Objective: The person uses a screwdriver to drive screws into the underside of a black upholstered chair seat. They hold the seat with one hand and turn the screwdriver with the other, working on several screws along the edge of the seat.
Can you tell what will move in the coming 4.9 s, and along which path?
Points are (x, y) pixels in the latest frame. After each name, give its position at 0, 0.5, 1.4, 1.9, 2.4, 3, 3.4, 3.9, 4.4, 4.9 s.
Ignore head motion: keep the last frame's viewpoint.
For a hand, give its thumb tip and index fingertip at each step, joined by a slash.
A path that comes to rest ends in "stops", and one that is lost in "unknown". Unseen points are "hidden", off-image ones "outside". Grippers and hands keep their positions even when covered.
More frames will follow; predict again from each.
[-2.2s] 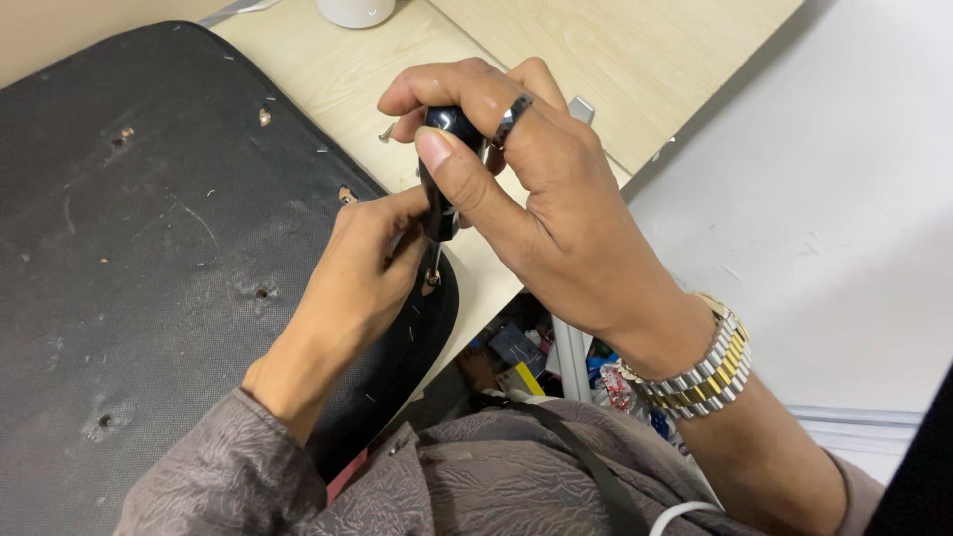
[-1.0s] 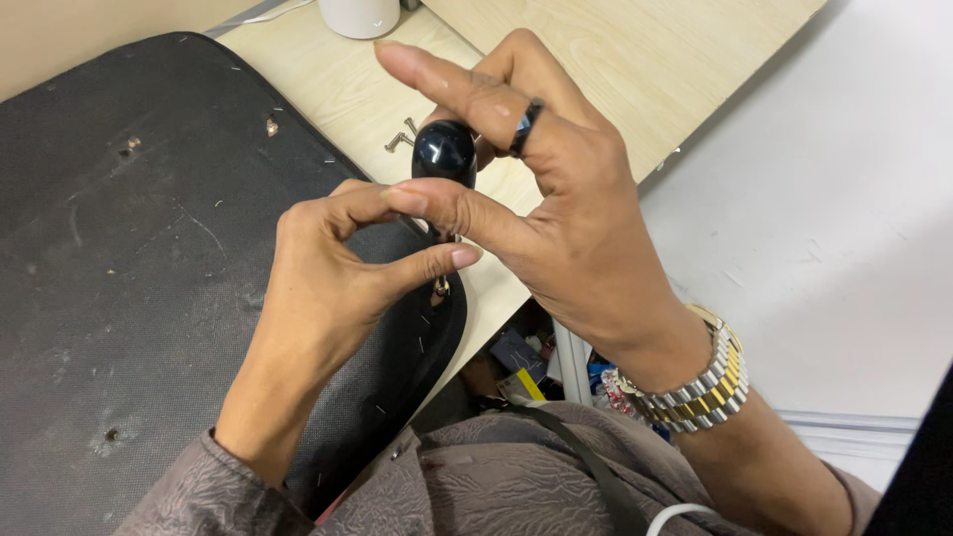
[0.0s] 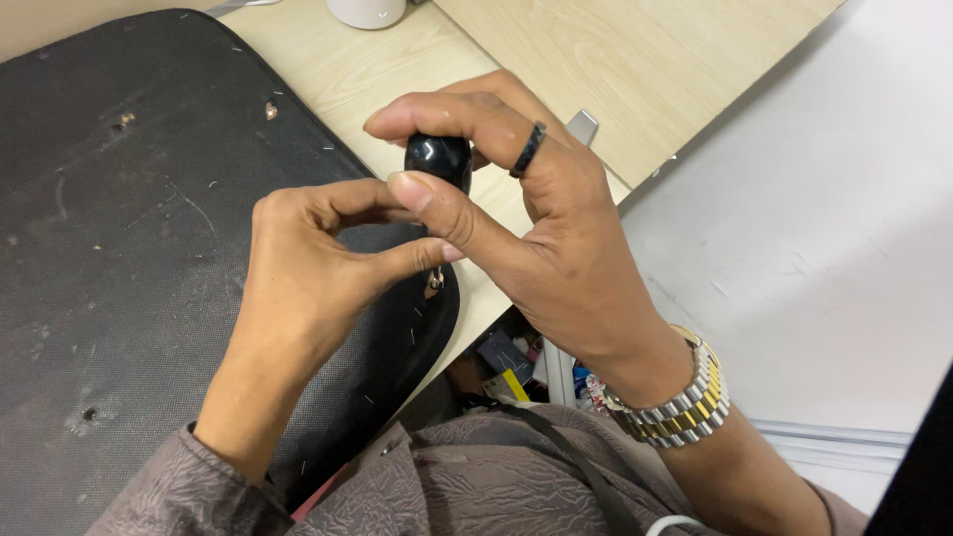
black-handled screwdriver: (438, 179) (430, 178) (461, 169) (441, 171) (424, 170) (448, 154) (443, 169) (450, 167) (439, 163) (447, 177)
left hand: (446, 244)/(427, 208) (443, 247)/(428, 209) (456, 242)/(446, 207) (448, 239)/(441, 213) (446, 234)/(434, 221) (456, 234)/(435, 198) (459, 244)/(441, 200) (438, 278)/(439, 255) (444, 277)/(438, 259) (448, 275)/(433, 266)
right hand: (402, 193)/(394, 133) (432, 182)/(402, 111) (446, 168)/(434, 105) (452, 164)/(427, 115) (429, 169)/(401, 109) (437, 166)/(426, 74) (416, 176)/(411, 89) (417, 182)/(430, 106) (425, 178)/(431, 81) (408, 196)/(420, 95)

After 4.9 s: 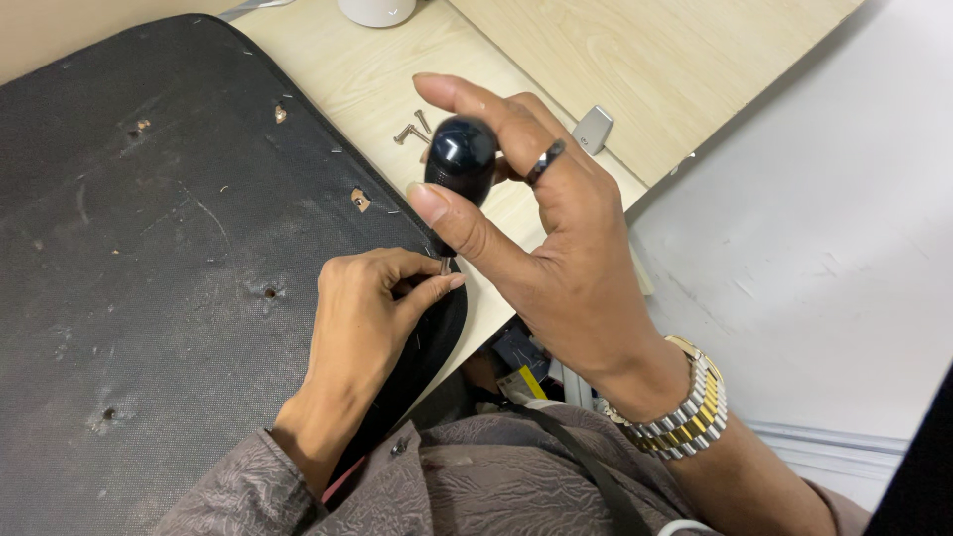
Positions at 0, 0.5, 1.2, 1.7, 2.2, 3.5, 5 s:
black-handled screwdriver: (457, 182) (450, 172) (464, 185) (471, 191) (476, 188) (488, 198) (505, 222)
left hand: (457, 278)/(442, 268) (463, 279)/(452, 269) (461, 280)/(460, 264) (461, 284)/(454, 263) (461, 273)/(461, 260) stops
right hand: (418, 206)/(430, 103) (432, 195)/(439, 113) (472, 165)/(453, 75) (453, 179)/(459, 52) (467, 173)/(458, 93) (477, 170)/(459, 135) (524, 112)/(504, 201)

